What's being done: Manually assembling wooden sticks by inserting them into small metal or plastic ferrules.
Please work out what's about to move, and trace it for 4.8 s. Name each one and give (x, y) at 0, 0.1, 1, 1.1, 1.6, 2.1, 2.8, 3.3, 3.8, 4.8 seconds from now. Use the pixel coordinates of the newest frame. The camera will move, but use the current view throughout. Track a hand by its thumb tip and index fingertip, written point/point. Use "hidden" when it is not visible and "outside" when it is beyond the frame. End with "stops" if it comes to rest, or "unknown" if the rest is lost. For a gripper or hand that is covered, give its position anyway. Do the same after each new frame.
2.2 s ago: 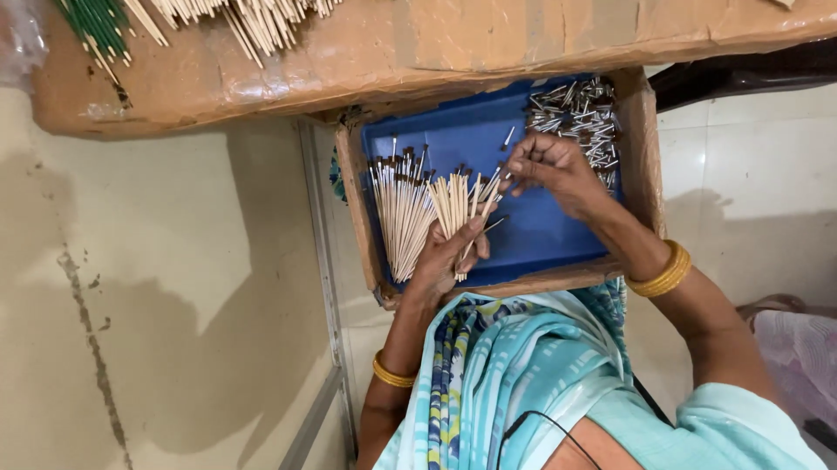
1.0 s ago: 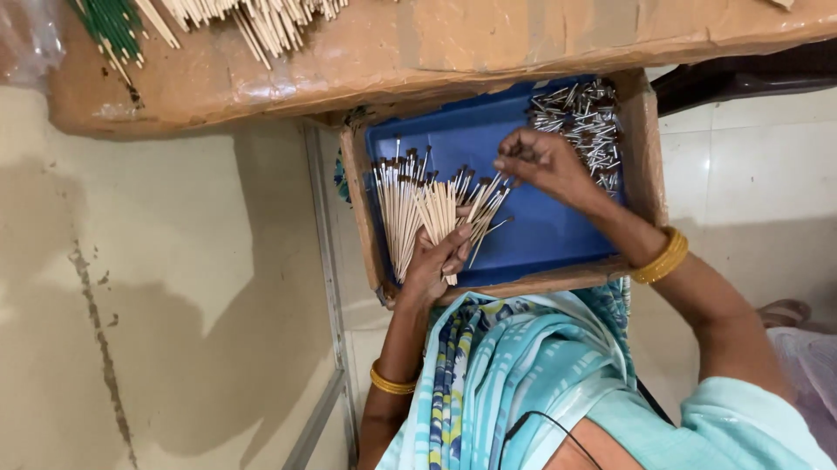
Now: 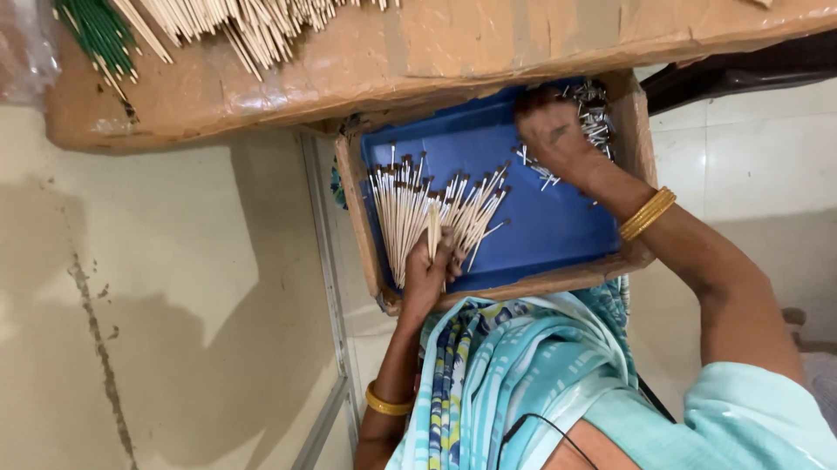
bundle of plain wooden sticks: (434, 235) (438, 231) (456, 219) (454, 221) (438, 232) (449, 216) (448, 217) (458, 217) (458, 218) (484, 221)
left hand: (449, 237)/(455, 233) (448, 239)/(454, 236) (481, 227)/(492, 215) (482, 224)/(491, 214) (451, 239)/(460, 230) (476, 225)/(482, 207) (472, 222)/(479, 206) (485, 225)/(491, 213) (479, 224)/(494, 213) (476, 234)/(479, 206)
right hand: (533, 131)/(531, 128) (529, 133)/(532, 129) (519, 175)/(519, 177) (512, 183)/(513, 184) (536, 137)/(534, 132) (525, 131)/(521, 120) (547, 145)/(526, 130) (542, 148)/(525, 132) (525, 163)/(522, 165) (526, 211)/(504, 193)

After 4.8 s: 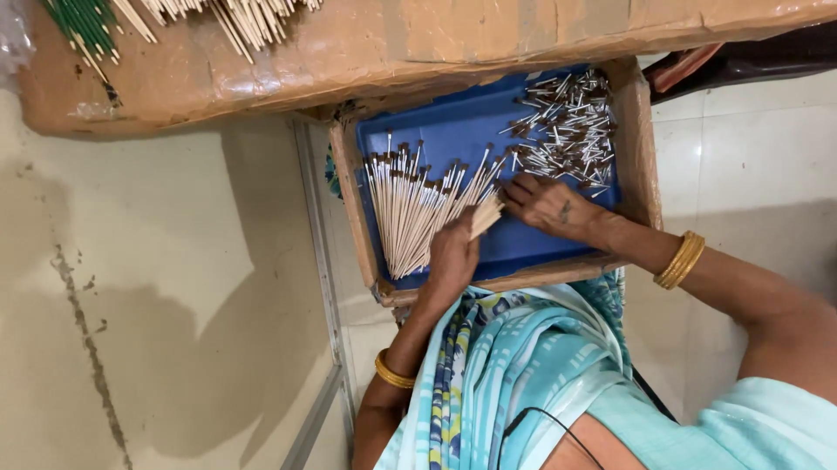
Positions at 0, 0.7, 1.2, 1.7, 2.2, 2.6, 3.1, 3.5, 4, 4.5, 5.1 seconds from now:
bundle of plain wooden sticks: (481, 219) (452, 220) (454, 219) (450, 225) (439, 216) (449, 225) (457, 224) (424, 225) (442, 224) (449, 230) (422, 236)
thin wooden brush with ferrule: hidden hidden (491, 214) (495, 252) stops
left hand: (473, 233)/(476, 204) (469, 230)/(472, 223) (477, 229)/(487, 217) (439, 233)/(436, 205) (453, 222)/(461, 205) (472, 231)/(479, 209) (479, 228)/(480, 213) (438, 228)/(443, 221) (462, 223)/(473, 206) (476, 229)/(484, 216) (438, 230)/(444, 221)
right hand: (523, 208)/(501, 191) (513, 171)/(510, 158) (516, 176)/(517, 177) (500, 146)/(505, 144) (498, 151)/(499, 144) (507, 168)/(505, 170) (496, 180)/(498, 185) (499, 125)/(496, 119) (503, 159)/(500, 162) (510, 178)/(513, 179) (521, 143)/(523, 138)

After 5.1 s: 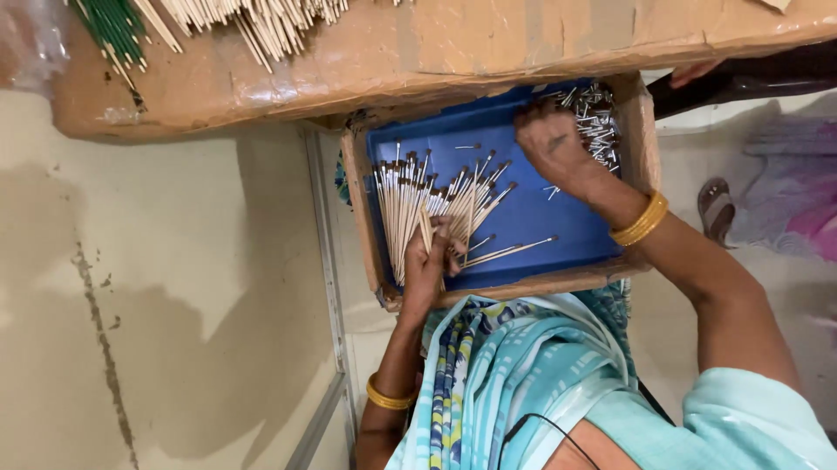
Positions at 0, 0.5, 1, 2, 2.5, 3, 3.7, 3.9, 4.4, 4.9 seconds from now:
bundle of plain wooden sticks: (428, 235) (451, 222) (458, 218) (471, 223) (470, 225) (459, 223) (479, 223) (445, 226) (432, 226) (442, 228)
metal ferrule with brown bristles: (468, 148) (468, 148) (468, 148) (468, 148) (468, 148) (468, 148) (468, 148) (461, 141) (464, 159) (488, 180)
left hand: (444, 230)/(450, 221) (471, 231)/(474, 207) (480, 223)/(498, 209) (474, 232)/(477, 214) (463, 243)/(469, 219) (472, 231)/(480, 218) (476, 234)/(477, 213) (441, 232)/(437, 206) (446, 226)/(451, 205) (460, 225)/(482, 220)
right hand: (528, 145)/(531, 141) (532, 124)/(538, 119) (518, 162)/(515, 164) (500, 174)/(500, 180) (487, 191)/(491, 185) (502, 169)/(500, 174) (499, 170)/(501, 179) (454, 162)/(460, 158) (473, 163)/(473, 156) (501, 165)/(500, 170)

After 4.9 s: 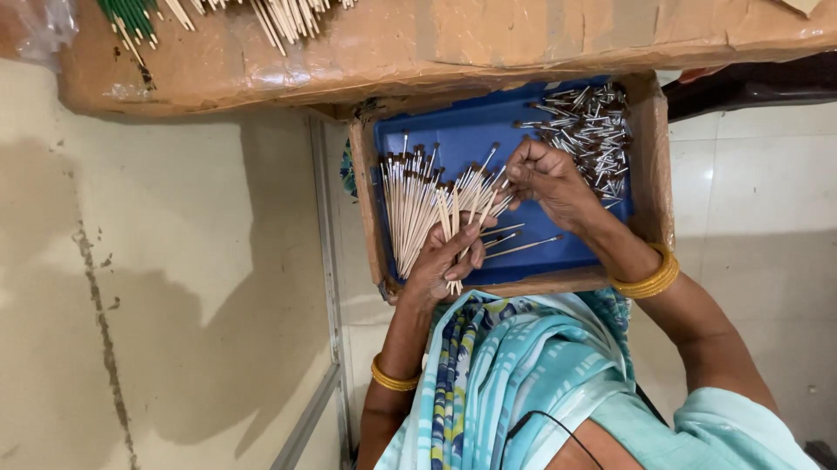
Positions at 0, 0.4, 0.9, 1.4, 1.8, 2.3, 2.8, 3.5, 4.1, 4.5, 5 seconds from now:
bundle of plain wooden sticks: (452, 227) (475, 226) (468, 230) (442, 224) (475, 212) (468, 218) (467, 219) (473, 220) (459, 225) (466, 225) (454, 216)
plain wooden stick: hidden hidden hidden hidden hidden (513, 191) (507, 196) (529, 210) (548, 221) (551, 225) (527, 193)
left hand: (471, 225)/(493, 222) (480, 226)/(486, 216) (477, 232)/(482, 217) (452, 232)/(463, 229) (488, 218)/(491, 203) (490, 223)/(501, 208) (485, 223)/(497, 210) (468, 230)/(470, 202) (479, 230)/(488, 212) (491, 228)/(491, 217) (454, 219)/(458, 197)
right hand: (515, 168)/(514, 173) (505, 181)/(508, 184) (502, 186)/(508, 187) (524, 144)/(528, 136) (529, 136)/(526, 129) (540, 161)/(532, 164) (530, 177)/(524, 170) (508, 168)/(511, 174) (518, 168)/(517, 167) (515, 184)/(518, 185) (530, 218)/(544, 219)

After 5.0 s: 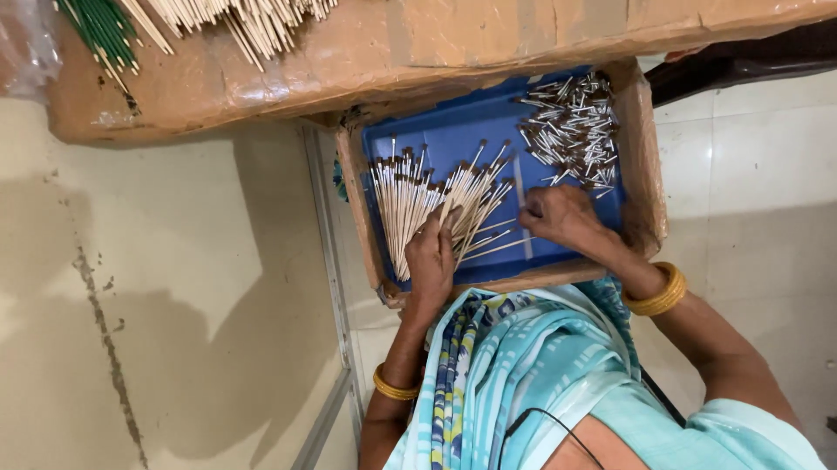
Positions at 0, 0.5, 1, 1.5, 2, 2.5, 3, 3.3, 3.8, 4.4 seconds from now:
bundle of plain wooden sticks: (445, 219) (462, 217) (467, 227) (481, 226) (448, 221) (474, 215) (473, 221) (474, 222) (478, 225) (453, 217)
thin wooden brush with ferrule: hidden hidden hidden hidden hidden (483, 207) (501, 207) (507, 208) (505, 213) (491, 221)
left hand: (444, 222)/(447, 199) (458, 230)/(464, 219) (480, 223)/(498, 215) (489, 227)/(490, 215) (454, 228)/(464, 218) (474, 226)/(483, 202) (475, 225)/(492, 211) (482, 226)/(498, 212) (492, 231)/(500, 212) (455, 226)/(457, 204)
right hand: (525, 214)/(539, 214) (527, 147)/(520, 134) (526, 163)/(523, 164) (512, 174)/(517, 181) (523, 126)/(533, 128) (514, 150)/(512, 145) (530, 160)/(526, 164) (536, 164)/(536, 166) (526, 181)/(528, 181) (541, 139)/(540, 128)

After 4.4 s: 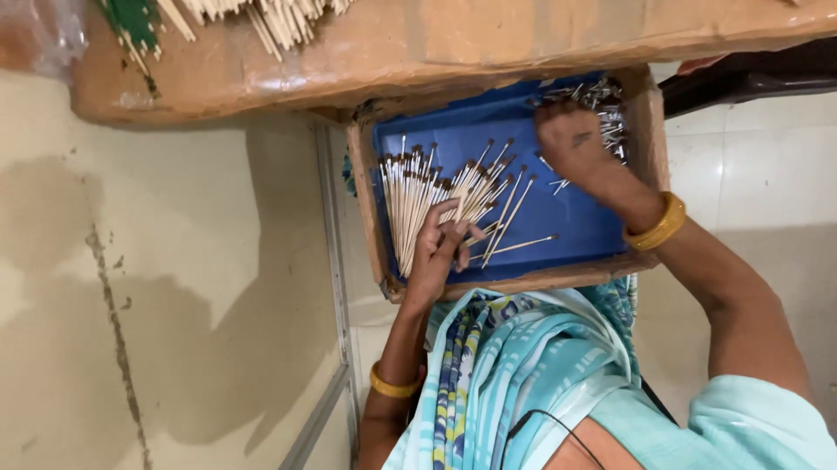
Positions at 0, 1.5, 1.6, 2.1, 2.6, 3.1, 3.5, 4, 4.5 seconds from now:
thin wooden brush with ferrule: hidden (508, 207) (508, 207) (508, 211) (501, 206) (473, 202) hidden hidden hidden
left hand: (461, 223)/(463, 201) (497, 226)/(508, 215) (497, 227)/(508, 214) (500, 227)/(508, 220) (496, 219)/(501, 211) (469, 218)/(478, 180) (404, 216)/(408, 198) (383, 217)/(376, 195) (444, 278)/(456, 254)
right hand: (547, 141)/(546, 129) (534, 165)/(528, 167) (535, 164)/(529, 167) (525, 181)/(529, 182) (512, 191)/(514, 177) (554, 213)/(555, 206) (539, 210)/(533, 200) (512, 214)/(513, 208) (500, 215)/(484, 208)

